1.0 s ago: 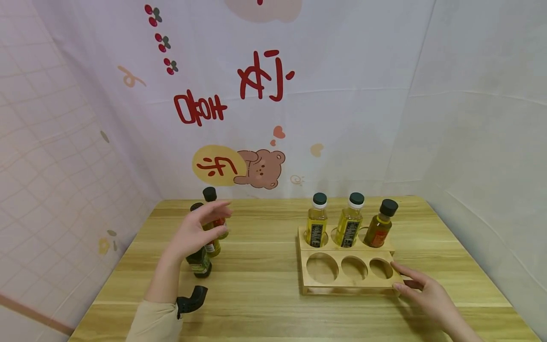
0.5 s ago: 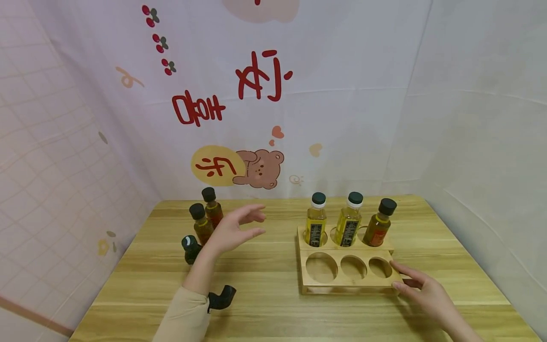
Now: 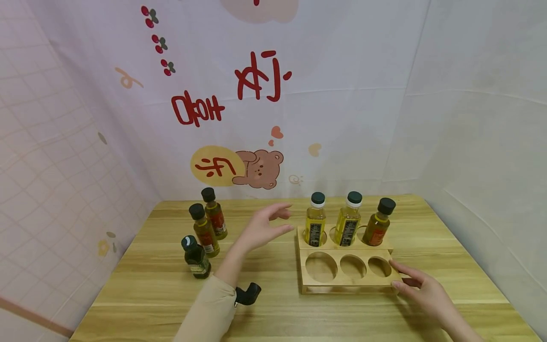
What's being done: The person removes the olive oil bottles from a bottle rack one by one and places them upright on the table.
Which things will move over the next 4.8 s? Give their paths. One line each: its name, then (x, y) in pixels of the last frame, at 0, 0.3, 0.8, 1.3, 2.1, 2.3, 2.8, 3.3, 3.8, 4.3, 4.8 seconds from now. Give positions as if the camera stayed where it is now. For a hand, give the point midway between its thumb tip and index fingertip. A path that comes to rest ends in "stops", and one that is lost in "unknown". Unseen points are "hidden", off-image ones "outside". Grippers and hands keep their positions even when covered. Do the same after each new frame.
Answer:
yellow olive oil bottle with black label: (315, 221) (315, 221) (315, 221) (315, 221) (315, 223) (316, 220) (308, 212) (286, 212) (259, 214) (246, 214) (243, 214)
left hand: (294, 217) (303, 209) (316, 201) (321, 200) (323, 202) (322, 196) (314, 186) (290, 186) (260, 188) (246, 190) (243, 190)

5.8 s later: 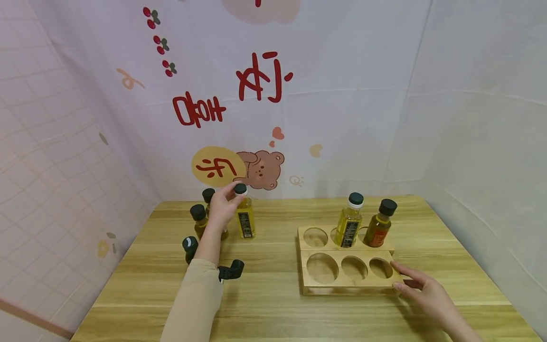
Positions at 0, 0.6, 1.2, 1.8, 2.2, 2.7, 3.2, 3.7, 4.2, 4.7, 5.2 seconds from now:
left hand: (243, 188) (240, 190) (238, 198) (255, 213) (275, 219) (305, 222) (332, 216) (347, 208) (353, 203) (357, 201) (359, 202)

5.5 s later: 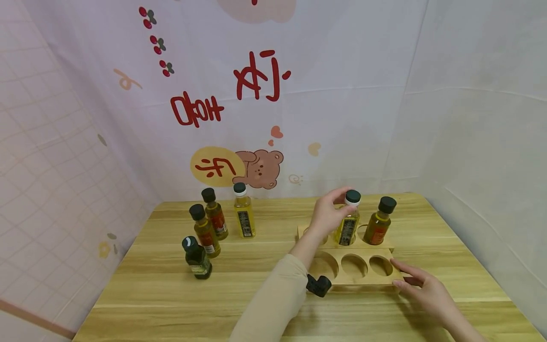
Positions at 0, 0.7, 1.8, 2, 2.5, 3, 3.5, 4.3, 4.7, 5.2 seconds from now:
yellow olive oil bottle with black label: (348, 219) (344, 212) (297, 216) (286, 215) (263, 221) (247, 228) (240, 230) stops
left hand: (357, 199) (353, 188) (301, 192) (290, 192) (266, 198) (247, 205) (238, 206) stops

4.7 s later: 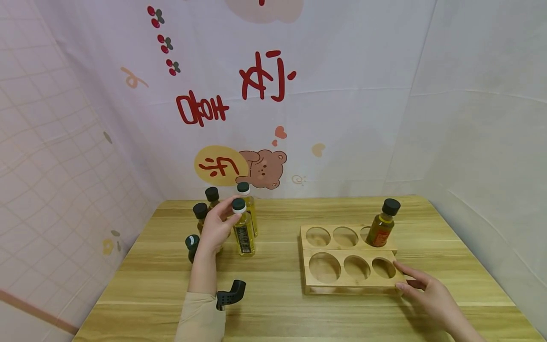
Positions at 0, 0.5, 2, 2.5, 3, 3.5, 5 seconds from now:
left hand: (240, 206) (238, 204) (274, 217) (301, 223) (328, 225) (360, 224) (392, 210)

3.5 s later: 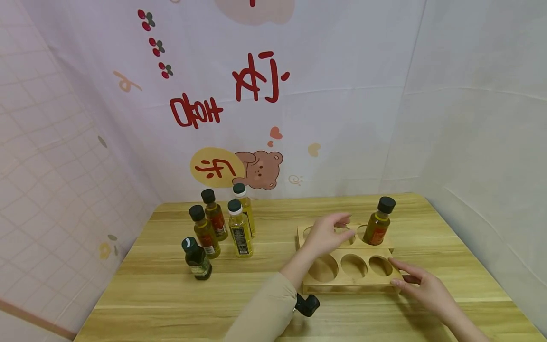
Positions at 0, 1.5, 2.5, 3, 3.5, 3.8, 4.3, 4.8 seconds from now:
dark olive oil bottle with red label: (378, 223) (378, 223) (378, 225) (378, 226) (375, 226) (372, 221) (366, 224) (347, 228)
left hand: (356, 223) (387, 208) (389, 208) (390, 210) (386, 210) (383, 203) (376, 201) (354, 204)

